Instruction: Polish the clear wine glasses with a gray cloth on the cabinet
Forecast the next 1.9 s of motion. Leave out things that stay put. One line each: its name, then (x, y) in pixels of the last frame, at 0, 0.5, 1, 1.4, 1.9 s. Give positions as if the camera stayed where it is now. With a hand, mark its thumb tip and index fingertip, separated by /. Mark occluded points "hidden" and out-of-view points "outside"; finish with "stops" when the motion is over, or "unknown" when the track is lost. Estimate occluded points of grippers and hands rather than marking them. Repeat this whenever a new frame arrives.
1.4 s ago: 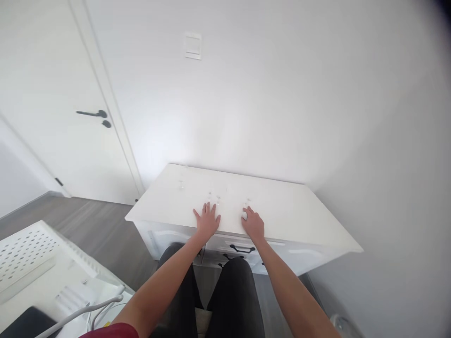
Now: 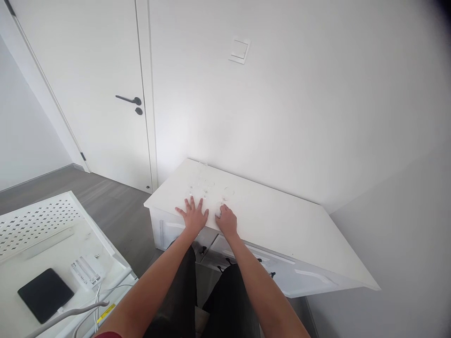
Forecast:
left hand: (206, 209)/(201, 199) (206, 210)/(202, 199) (204, 220)/(200, 207) (205, 257)/(204, 243) unknown

